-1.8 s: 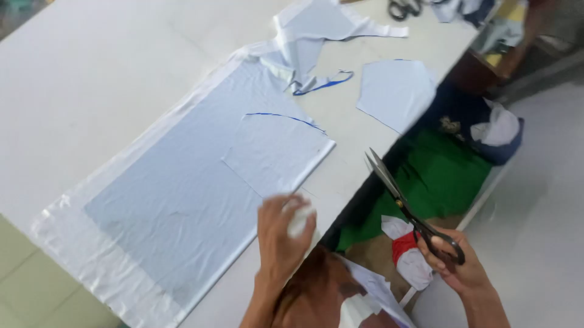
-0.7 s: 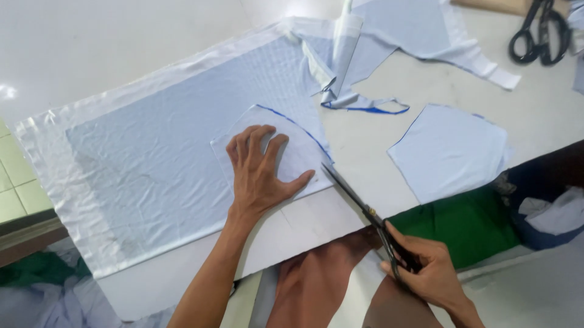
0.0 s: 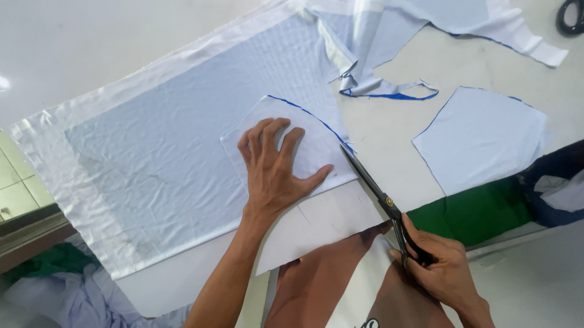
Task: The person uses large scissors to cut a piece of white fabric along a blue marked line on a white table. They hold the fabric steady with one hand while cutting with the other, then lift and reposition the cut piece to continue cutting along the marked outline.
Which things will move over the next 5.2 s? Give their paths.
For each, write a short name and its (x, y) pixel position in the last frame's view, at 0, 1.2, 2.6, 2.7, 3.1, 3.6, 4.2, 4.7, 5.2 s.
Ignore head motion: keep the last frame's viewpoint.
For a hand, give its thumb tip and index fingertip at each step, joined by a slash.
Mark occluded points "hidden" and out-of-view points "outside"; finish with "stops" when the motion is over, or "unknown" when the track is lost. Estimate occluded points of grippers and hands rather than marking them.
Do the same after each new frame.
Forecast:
large black tailor scissors: (391, 206) (382, 200) (383, 185) (383, 184) (380, 179) (386, 178) (376, 162) (371, 151) (373, 146)
left hand: (332, 164)/(300, 136) (330, 158)/(299, 132) (328, 158)/(297, 132) (328, 156)/(296, 132) (327, 158)/(296, 132) (326, 157)/(297, 133) (325, 153)/(295, 133) (325, 153)/(295, 132) (321, 151)/(293, 133)
right hand: (393, 252)/(401, 216) (382, 246)/(395, 209) (393, 233)/(397, 193) (394, 231)/(397, 191) (390, 226)/(396, 184) (402, 229)/(401, 182) (393, 209)/(392, 166) (392, 197)/(386, 151) (398, 193)/(390, 147)

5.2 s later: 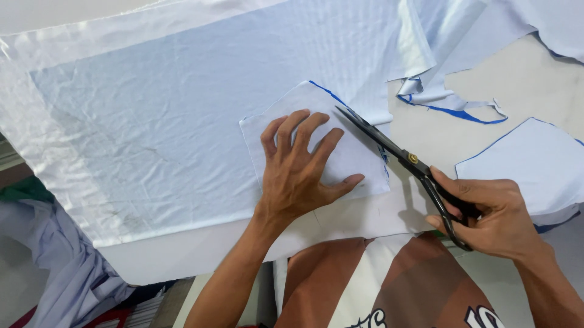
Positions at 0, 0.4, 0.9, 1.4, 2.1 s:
large black tailor scissors: (413, 161) (407, 149) (401, 144) (400, 139) (392, 133)
right hand: (429, 221)/(434, 169) (425, 210)/(427, 156) (421, 200)/(423, 147) (425, 197)/(423, 147) (416, 194)/(414, 139)

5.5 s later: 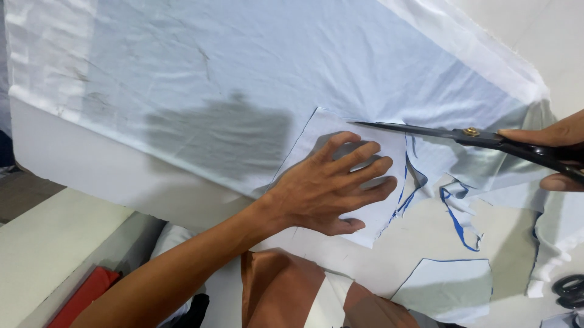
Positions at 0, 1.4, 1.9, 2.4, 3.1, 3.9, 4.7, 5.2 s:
large black tailor scissors: hidden hidden hidden (466, 145) (436, 164) (427, 161) (420, 156) (422, 158)

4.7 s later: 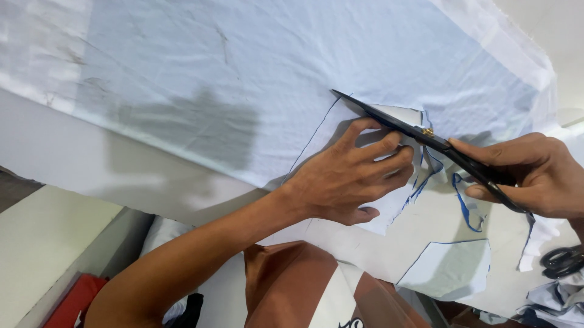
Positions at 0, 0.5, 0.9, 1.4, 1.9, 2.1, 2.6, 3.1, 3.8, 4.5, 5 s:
large black tailor scissors: (431, 139) (435, 141) (500, 220) (382, 281) (283, 266) (258, 248) (251, 238) (250, 239) (258, 232) (266, 217) (272, 212)
left hand: (376, 200)/(403, 165) (375, 206)/(404, 167) (375, 213)/(409, 171) (317, 155)/(319, 142) (274, 175)/(272, 164) (270, 174)/(269, 165) (274, 173)/(273, 164) (272, 169)/(273, 160) (271, 171)/(274, 159) (269, 169)/(272, 157) (267, 168)/(270, 158)
right hand: (468, 194)/(452, 142) (478, 198)/(458, 144) (517, 289)/(512, 234) outside/(394, 284) (272, 318)/(281, 273) (236, 300)/(257, 259) (219, 286)/(248, 251) (217, 292)/(244, 254) (224, 281)/(252, 241) (227, 269)/(258, 231) (234, 264)/(265, 227)

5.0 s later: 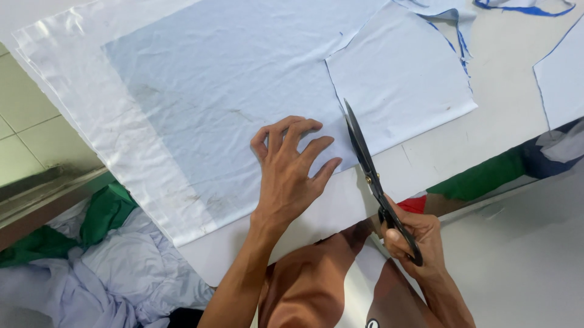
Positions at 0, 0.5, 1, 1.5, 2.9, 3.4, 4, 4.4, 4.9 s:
large black tailor scissors: (374, 179) (373, 172) (366, 160) (361, 148) (360, 142) (373, 149) (363, 132) (363, 132) (538, 125)
left hand: (337, 154)/(330, 146) (337, 153)/(331, 144) (337, 154)/(330, 143) (336, 153)/(329, 141) (337, 156)/(331, 139) (340, 159)/(335, 140) (341, 159)/(335, 140) (341, 158)/(335, 139) (407, 154)/(402, 133)
right hand: (386, 234)/(382, 194) (389, 227)/(380, 188) (383, 218)/(380, 178) (376, 208)/(376, 167) (374, 197)/(374, 164) (387, 196)/(378, 171) (373, 183)/(373, 152) (372, 184)/(372, 153) (494, 177)/(537, 141)

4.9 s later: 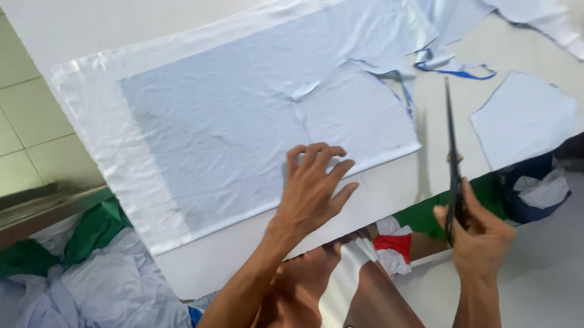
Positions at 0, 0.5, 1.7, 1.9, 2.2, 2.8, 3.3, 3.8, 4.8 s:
large black tailor scissors: (454, 164) (500, 123) (473, 146) stops
folded white fabric template with blue edges: (358, 118) (369, 132) (376, 206) (338, 198) (279, 200) (231, 163) (214, 129) (250, 153) (256, 169)
left hand: (356, 182)/(350, 164) (398, 175)/(398, 176) (394, 222)/(391, 199) (310, 235)/(302, 220) (229, 256)/(233, 235) (154, 245)/(140, 227) (109, 153)/(97, 147) (218, 217)/(220, 218) (196, 157)/(189, 160)
right hand: (435, 209)/(467, 179) (477, 164)/(507, 139) (410, 192)/(412, 188) (342, 206)/(341, 201) (286, 213)/(282, 211) (278, 174)/(272, 167) (273, 111)/(273, 100) (312, 186)/(305, 186) (225, 119)/(224, 114)

